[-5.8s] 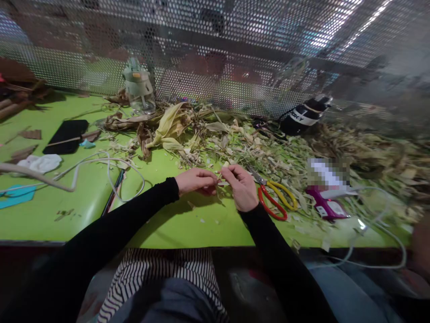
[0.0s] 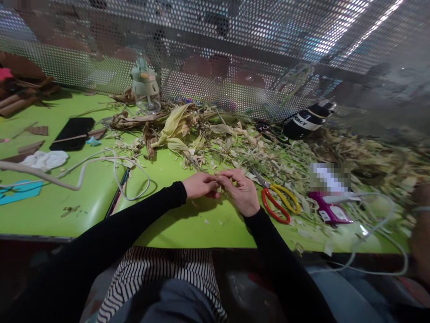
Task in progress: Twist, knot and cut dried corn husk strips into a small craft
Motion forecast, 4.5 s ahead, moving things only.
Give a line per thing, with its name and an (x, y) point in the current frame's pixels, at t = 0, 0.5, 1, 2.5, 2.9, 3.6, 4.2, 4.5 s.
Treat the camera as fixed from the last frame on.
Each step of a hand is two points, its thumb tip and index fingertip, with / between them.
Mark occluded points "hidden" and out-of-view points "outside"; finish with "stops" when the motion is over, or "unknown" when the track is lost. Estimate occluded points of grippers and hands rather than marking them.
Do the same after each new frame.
small knotted corn husk strip piece: (219, 183) (220, 181) (217, 188) (221, 186) (221, 181) (222, 177) stops
left hand: (219, 184)/(221, 190) (216, 187)/(222, 185) (219, 188)/(217, 190) (224, 192)/(222, 191) (226, 188)/(224, 187) (230, 183)/(226, 181) (226, 180)/(220, 172) (219, 171)/(215, 172)
right hand: (220, 177)/(216, 175) (223, 179)/(221, 180) (222, 185)/(220, 189) (226, 182)/(226, 182) (229, 178)/(224, 174) (226, 175)/(230, 188) (227, 173)/(226, 178) (220, 179)/(220, 174)

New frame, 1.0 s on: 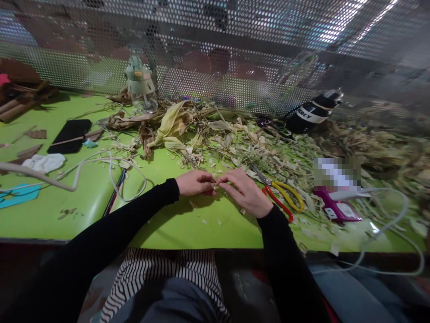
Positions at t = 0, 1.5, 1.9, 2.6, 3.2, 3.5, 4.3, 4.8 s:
small knotted corn husk strip piece: (215, 187) (218, 184) (219, 180) (219, 175) stops
left hand: (217, 187)/(215, 189) (221, 191)/(220, 189) (223, 187)/(222, 186) (227, 181)/(223, 179) (224, 179)/(217, 170) (216, 169)/(213, 170) (220, 170)/(214, 168) (220, 177)/(216, 178)
right hand: (219, 183)/(218, 188) (223, 180)/(223, 181) (226, 176)/(221, 172) (223, 174)/(228, 187) (224, 171)/(223, 176) (217, 177)/(217, 172) (226, 169)/(220, 168) (222, 171)/(221, 170)

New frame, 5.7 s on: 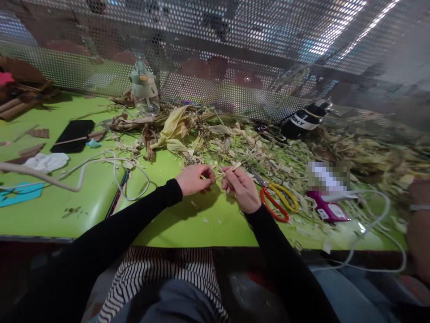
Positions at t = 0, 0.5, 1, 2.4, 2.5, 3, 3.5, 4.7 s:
small knotted corn husk strip piece: (220, 174) (218, 176) (221, 180) (226, 174) (224, 180) (222, 182) (228, 186) (215, 170)
left hand: (216, 182)/(214, 179) (224, 181)/(222, 178) (222, 183)/(220, 180) (220, 176)/(223, 173) (220, 179)/(222, 179) (221, 188)/(216, 179) (226, 189)/(226, 185) (212, 171)/(215, 163)
right hand: (225, 171)/(219, 172) (222, 172)/(214, 169) (225, 170)/(218, 176) (238, 167)/(236, 163) (239, 166)/(235, 163) (226, 174)/(223, 177) (226, 173)/(226, 179) (221, 178)/(218, 171)

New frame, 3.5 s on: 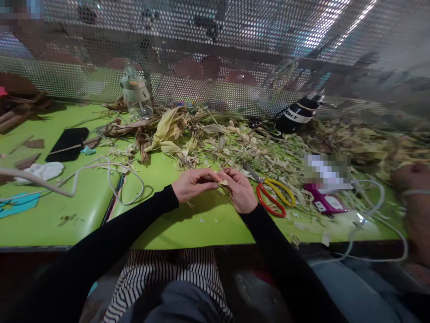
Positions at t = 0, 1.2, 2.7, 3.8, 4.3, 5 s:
small knotted corn husk strip piece: (222, 184) (209, 169) (208, 169) (215, 179) stops
left hand: (219, 187)/(220, 183) (206, 170)/(208, 162) (207, 171)/(204, 166) (215, 171)/(212, 177) (217, 178)/(216, 178) (213, 177)/(216, 179)
right hand: (219, 172)/(220, 177) (215, 176)/(212, 170) (209, 180)/(207, 179) (214, 177)/(215, 178) stops

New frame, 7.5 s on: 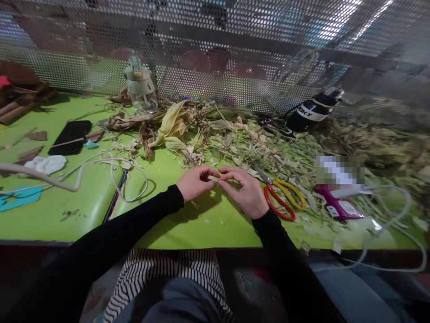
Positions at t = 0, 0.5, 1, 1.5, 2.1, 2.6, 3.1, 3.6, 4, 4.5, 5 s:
small knotted corn husk strip piece: (215, 179) (215, 177) (217, 178) (216, 179) (217, 181) (216, 182) (216, 181) (218, 178) (221, 182) (218, 178) (225, 184)
left hand: (216, 183)/(218, 178) (214, 188)/(221, 176) (213, 185)/(221, 173) (216, 184)/(221, 176) (219, 184)/(221, 178) (221, 188)/(218, 179) (220, 184)/(219, 177) (218, 183)/(218, 170) (217, 188)/(218, 176) (218, 183)/(219, 174) (222, 191)/(226, 182)
right hand: (220, 181)/(221, 182) (220, 181)/(221, 182) (223, 180)/(222, 181) (223, 181)/(220, 183) (224, 180)/(223, 181) (224, 182)/(220, 184) (221, 182)/(223, 177) (222, 179)/(219, 175) (226, 174)/(225, 177) (223, 176)/(225, 177) (231, 172)/(231, 176)

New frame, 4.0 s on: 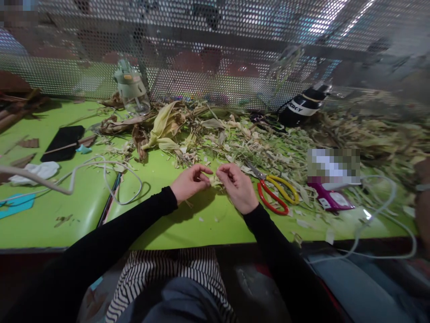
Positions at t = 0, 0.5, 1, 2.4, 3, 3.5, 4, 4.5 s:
small knotted corn husk strip piece: (214, 179) (210, 176) (218, 182) (211, 182) (214, 179) (206, 171) (206, 172) (204, 166)
left hand: (210, 185)/(211, 174) (210, 181)/(212, 172) (215, 188)/(218, 179) (215, 172)/(209, 175) (218, 181)/(213, 177) (212, 175)/(207, 169) (216, 174)/(206, 172) (211, 170)/(203, 165)
right hand: (218, 172)/(218, 174) (215, 174)/(218, 175) (222, 170)/(223, 173) (210, 182)/(213, 174) (216, 172)/(218, 166) (215, 175)/(214, 175) stops

